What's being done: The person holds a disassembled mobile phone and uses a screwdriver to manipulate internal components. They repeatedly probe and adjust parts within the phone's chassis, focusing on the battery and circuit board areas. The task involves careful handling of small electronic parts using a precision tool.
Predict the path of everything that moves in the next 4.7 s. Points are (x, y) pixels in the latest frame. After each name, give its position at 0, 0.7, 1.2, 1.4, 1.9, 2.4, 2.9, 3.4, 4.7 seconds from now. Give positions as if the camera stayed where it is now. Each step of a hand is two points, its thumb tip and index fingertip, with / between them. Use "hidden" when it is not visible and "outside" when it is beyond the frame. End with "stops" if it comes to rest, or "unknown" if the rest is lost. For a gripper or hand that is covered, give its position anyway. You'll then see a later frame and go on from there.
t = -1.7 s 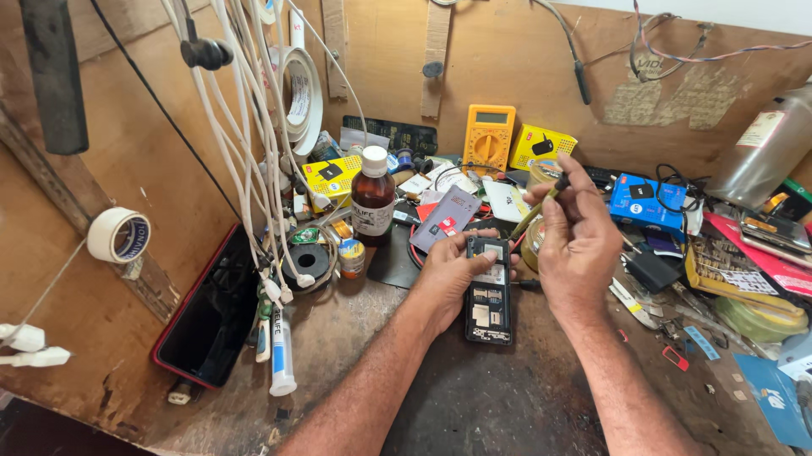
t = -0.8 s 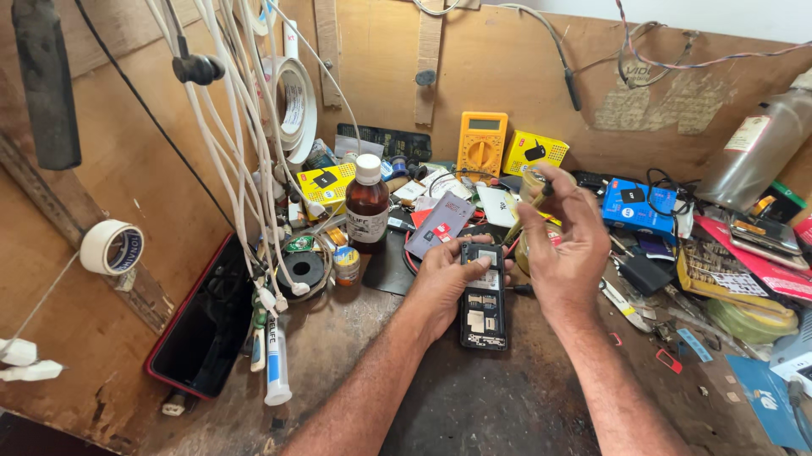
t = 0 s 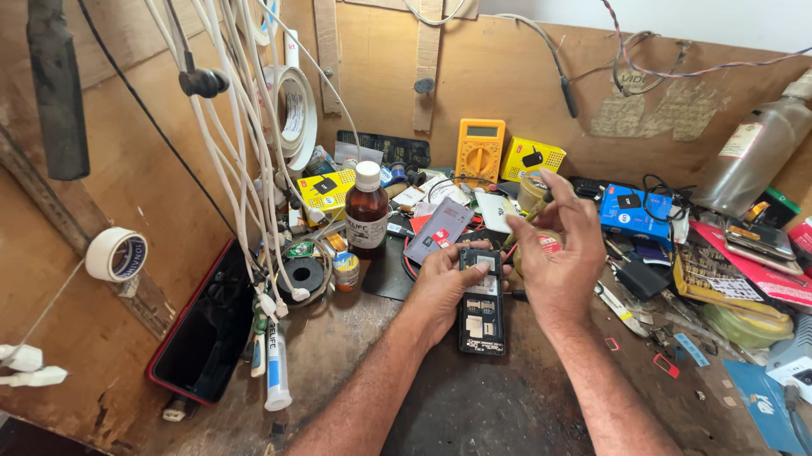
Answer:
black phone with back cover removed: (481, 301) (480, 302) (482, 304) (481, 304) (483, 304) (482, 305) (481, 304) (482, 304) (461, 253)
yellow-green precision screwdriver: (527, 223) (536, 222) (498, 219) (495, 221) (482, 223) (481, 226) (491, 222) (488, 221) (504, 237)
left hand: (487, 265)/(489, 245) (485, 265)/(489, 245) (488, 268)/(489, 245) (486, 269)/(489, 246) (486, 272)/(482, 244) (488, 270)/(489, 247) (489, 270)/(490, 249) (488, 271)/(488, 246) (432, 227)/(464, 220)
right hand: (517, 223)/(545, 177) (532, 220)/(577, 173) (494, 220)/(527, 176) (490, 221)/(521, 178) (469, 226)/(497, 183) (478, 221)/(498, 183) (492, 215)/(520, 169) (479, 226)/(516, 174) (490, 243)/(531, 196)

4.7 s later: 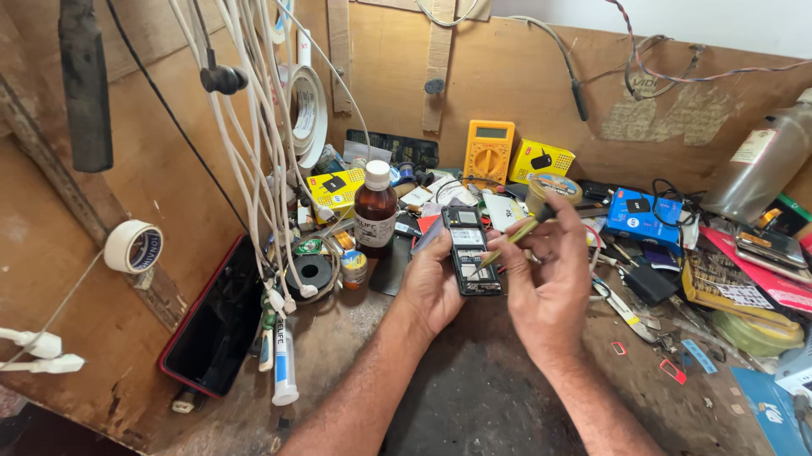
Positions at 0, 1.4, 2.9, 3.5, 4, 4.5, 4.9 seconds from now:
black phone with back cover removed: (471, 251) (454, 239) (460, 243) (461, 245) (468, 222) stops
yellow-green precision screwdriver: (516, 236) (476, 250) (474, 257) (476, 257) (481, 214) (485, 225) (485, 228)
left hand: (442, 224)/(474, 218) (425, 220)/(455, 213) (430, 224)/(461, 220) (433, 223)/(465, 218) (448, 196)/(476, 187) (451, 206)/(465, 194) (452, 208)/(468, 194)
right hand: (502, 241)/(544, 195) (467, 265)/(489, 209) (478, 251)/(485, 224) (468, 247)/(487, 210) (494, 200)/(498, 160) (485, 219)/(494, 179) (492, 221)/(494, 184)

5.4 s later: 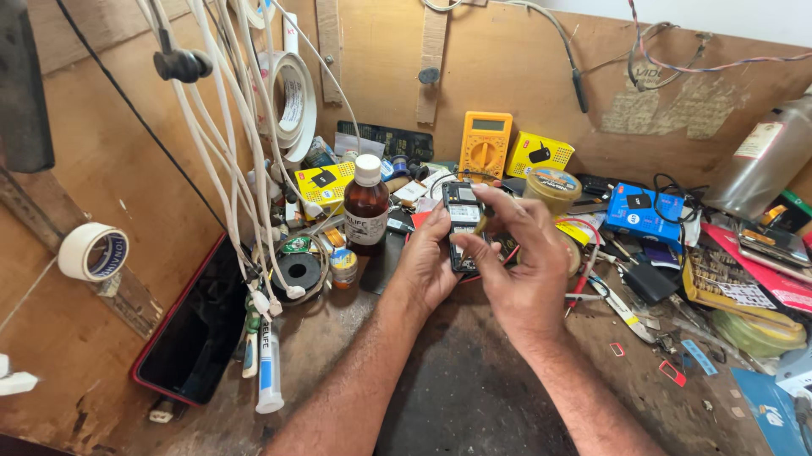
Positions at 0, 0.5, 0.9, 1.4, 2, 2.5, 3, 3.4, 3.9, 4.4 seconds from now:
yellow-green precision screwdriver: (478, 228) (485, 232) (535, 215) (525, 226) (509, 229) stops
left hand: (448, 209)/(464, 192) (447, 207)/(466, 191) (447, 208)/(468, 197) (465, 243)/(464, 195) (465, 242)/(466, 200) (460, 243)/(459, 201) (463, 247)/(465, 203) stops
right hand: (467, 240)/(486, 191) (480, 229)/(498, 180) (532, 212)/(569, 165) (520, 226)/(550, 184) (496, 235)/(515, 198) (498, 239)/(518, 189) (493, 235)/(517, 192) (508, 231)/(522, 190) (494, 239)/(510, 197) (489, 235)/(512, 196)

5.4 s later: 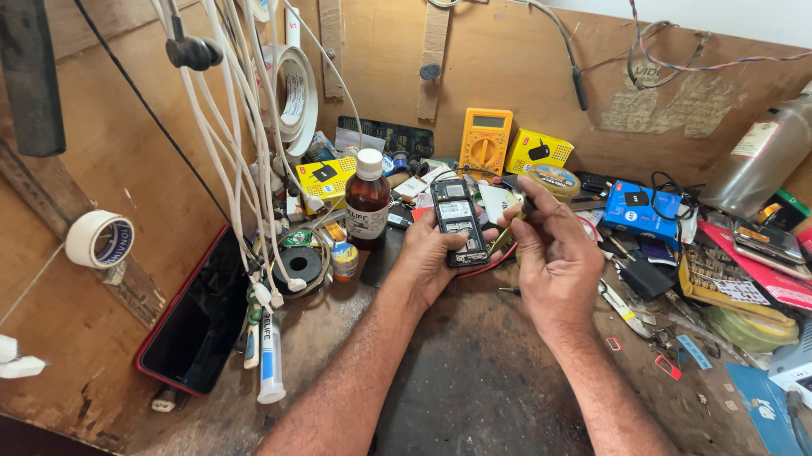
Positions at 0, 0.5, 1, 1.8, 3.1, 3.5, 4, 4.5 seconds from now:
yellow-green precision screwdriver: (507, 229) (507, 226) (510, 229) (510, 232) (518, 226) (529, 225) (540, 227) (550, 231)
left hand: (465, 242)/(471, 204) (466, 242)/(473, 205) (466, 242)/(472, 205) (467, 243)/(473, 204) (466, 243)/(473, 204) (462, 239)/(466, 205) (466, 224)/(472, 200) (476, 243)/(469, 205)
right hand: (513, 221)/(520, 185) (504, 225)/(518, 185) (502, 225)/(519, 187) (506, 223)/(521, 184) (524, 218)/(540, 175) (537, 212)/(561, 170) (545, 216)/(564, 177) (555, 220)/(574, 183)

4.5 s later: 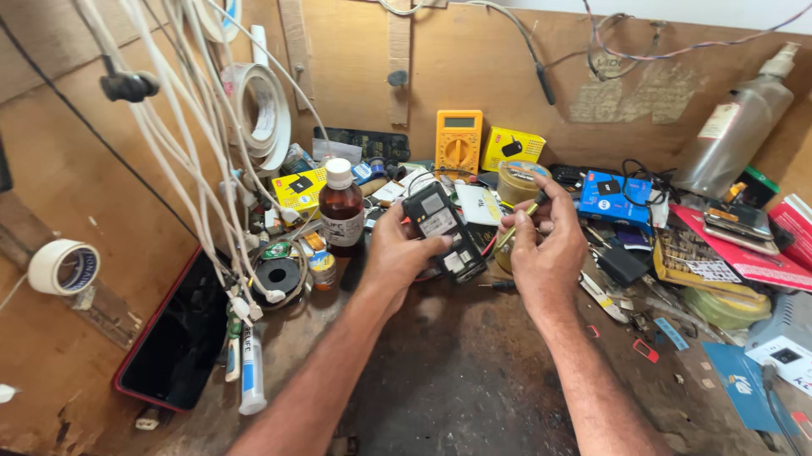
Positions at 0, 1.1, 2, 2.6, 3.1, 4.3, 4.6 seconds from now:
black phone with back cover removed: (444, 233) (467, 276) (445, 253) (436, 250) (435, 252) (447, 265) (446, 263)
yellow-green precision screwdriver: (518, 225) (521, 225) (525, 225) (530, 219) (518, 265) (514, 240) (505, 219)
left hand: (448, 243)/(439, 206) (463, 283)/(477, 264) (448, 255)/(438, 229) (401, 222)/(435, 209) (393, 216)/(440, 214) (454, 262)/(455, 237) (454, 256)/(452, 234)
right hand: (521, 214)/(535, 177) (523, 214)/(541, 181) (526, 214)/(546, 179) (526, 215)/(539, 187) (484, 277)/(500, 240) (517, 207)/(508, 203) (505, 208)/(527, 191)

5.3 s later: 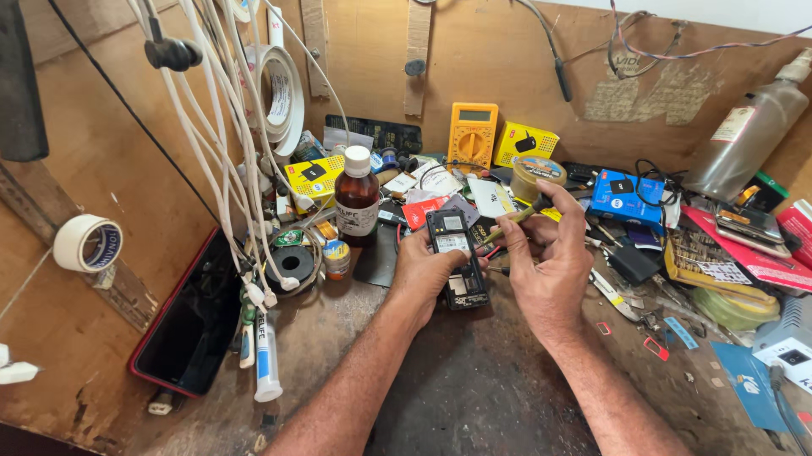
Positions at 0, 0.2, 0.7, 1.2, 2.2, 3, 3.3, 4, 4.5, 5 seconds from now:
black phone with back cover removed: (457, 258) (457, 259) (456, 258) (451, 256) (470, 269) (451, 245) (441, 242) stops
yellow-green precision screwdriver: (511, 223) (511, 223) (510, 224) (551, 210) (560, 231) (547, 230) (526, 236) (506, 242) stops
left hand: (467, 254)/(466, 230) (466, 257)/(466, 230) (465, 256)/(466, 231) (474, 247)/(467, 231) (505, 272)/(485, 251) (458, 255)/(461, 217) (447, 251)/(442, 208) stops
right hand: (505, 222)/(542, 183) (505, 223)/(540, 183) (504, 224)/(540, 185) (549, 217)/(589, 181) (564, 218)/(603, 188) (541, 224)/(584, 187) (523, 233)/(561, 192) (498, 244)/(523, 205) (490, 247)/(511, 203) (497, 242)/(518, 202)

